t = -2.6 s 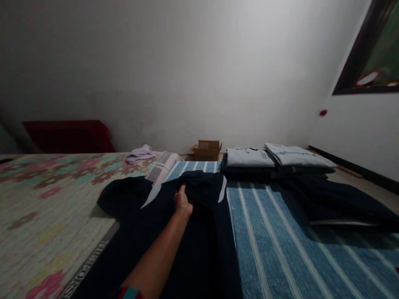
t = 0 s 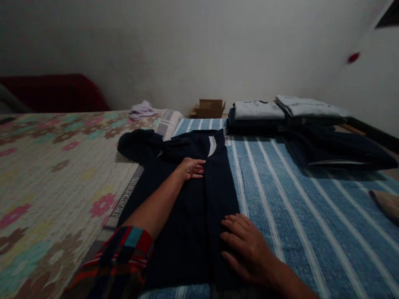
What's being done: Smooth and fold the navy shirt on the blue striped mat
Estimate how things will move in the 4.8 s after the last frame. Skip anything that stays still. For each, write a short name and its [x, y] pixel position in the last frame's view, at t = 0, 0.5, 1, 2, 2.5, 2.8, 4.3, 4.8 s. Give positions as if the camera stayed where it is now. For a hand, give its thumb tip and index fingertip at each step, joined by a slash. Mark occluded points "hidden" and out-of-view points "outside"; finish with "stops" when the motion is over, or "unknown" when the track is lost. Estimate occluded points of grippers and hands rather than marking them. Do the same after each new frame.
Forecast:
navy shirt with grey shoulder stripes: [183, 191] [183, 191] [182, 191] [183, 192] [182, 193] [182, 194] [179, 171] [179, 174]
left hand: [204, 162]/[201, 161] [209, 165]/[204, 163] [209, 166]/[205, 164] [211, 173]/[207, 164] [211, 174]/[207, 168] [211, 190]/[208, 184] [229, 168]/[223, 157] [231, 169]/[225, 158]
right hand: [227, 255]/[220, 240] [215, 258]/[212, 240] [217, 252]/[213, 239] [226, 280]/[213, 254] [205, 286]/[198, 242] [206, 290]/[199, 245] [221, 140]/[216, 135] [219, 136]/[216, 135]

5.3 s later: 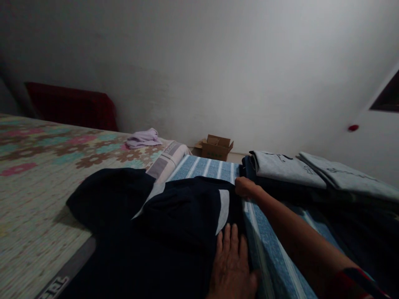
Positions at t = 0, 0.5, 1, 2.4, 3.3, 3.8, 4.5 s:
left hand: [262, 272]/[245, 236] [262, 271]/[244, 234] [257, 266]/[242, 236] [213, 201]/[192, 187] unknown
right hand: [231, 189]/[234, 188] [243, 197]/[240, 199] [232, 204]/[230, 202] [233, 207]/[231, 206] stops

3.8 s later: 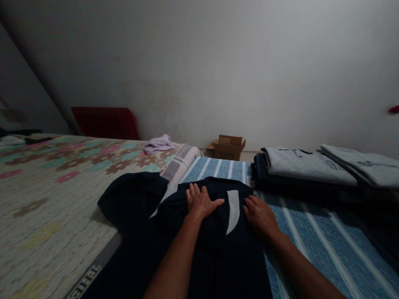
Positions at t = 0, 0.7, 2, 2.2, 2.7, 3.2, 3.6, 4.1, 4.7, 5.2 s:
navy shirt with grey shoulder stripes: [188, 245] [187, 246] [185, 234] [186, 236] [190, 243] [191, 243] [190, 255] [188, 288] outside outside
left hand: [222, 200]/[203, 188] [223, 199]/[203, 188] [219, 192]/[202, 185] [220, 191]/[203, 186] [227, 194]/[224, 189] [225, 187]/[228, 185] [228, 192]/[229, 188] [233, 254]/[235, 242] outside unknown
right hand: [245, 207]/[244, 205] [245, 206]/[244, 204] [242, 203]/[241, 191] [242, 203]/[242, 191] [241, 219]/[242, 203] [237, 214]/[240, 199] [236, 210]/[242, 196] [236, 237]/[241, 215] [231, 276]/[239, 241] outside/[242, 273]

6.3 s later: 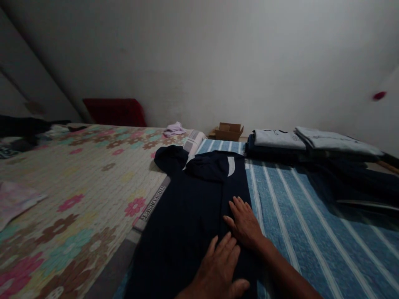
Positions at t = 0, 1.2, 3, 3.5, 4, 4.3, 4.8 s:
navy shirt with grey shoulder stripes: [203, 205] [203, 192] [201, 193] [201, 195] [201, 194] [201, 195] [198, 190]
left hand: [248, 289]/[244, 250] [198, 163]/[198, 161] [163, 162]/[159, 163] unknown
right hand: [225, 217]/[229, 203] [220, 223]/[223, 207] [223, 222]/[225, 206] [224, 224]/[226, 209] [224, 225]/[227, 210] [225, 225]/[227, 211] [214, 190]/[214, 190]

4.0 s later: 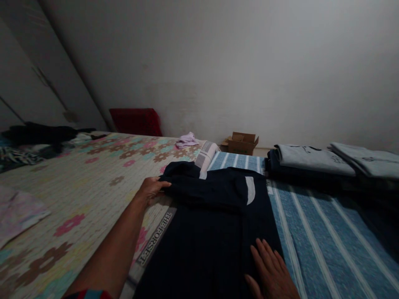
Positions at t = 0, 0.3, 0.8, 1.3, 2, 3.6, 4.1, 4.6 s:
navy shirt with grey shoulder stripes: [216, 226] [216, 226] [213, 223] [209, 219] [210, 216] [212, 209] [214, 213] [213, 217]
left hand: [172, 185]/[168, 182] [169, 191]/[165, 185] [170, 192]/[167, 185] [171, 195]/[169, 187] [171, 195]/[170, 188] [165, 189]/[165, 180] [165, 186]/[168, 176] unknown
right hand: [246, 275]/[248, 250] [247, 275]/[248, 251] [234, 226]/[234, 224] [187, 189]/[184, 187] [184, 179]/[180, 181] [232, 186]/[233, 184] [227, 190]/[232, 182] [221, 204]/[226, 189]

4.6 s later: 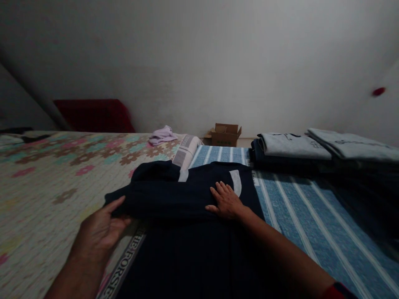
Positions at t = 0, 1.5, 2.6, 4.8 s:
navy shirt with grey shoulder stripes: [198, 224] [203, 224] [207, 236] [205, 231]
right hand: [205, 208]/[211, 188] [216, 195]/[211, 188] [222, 188]/[222, 191] [224, 182]/[221, 180]

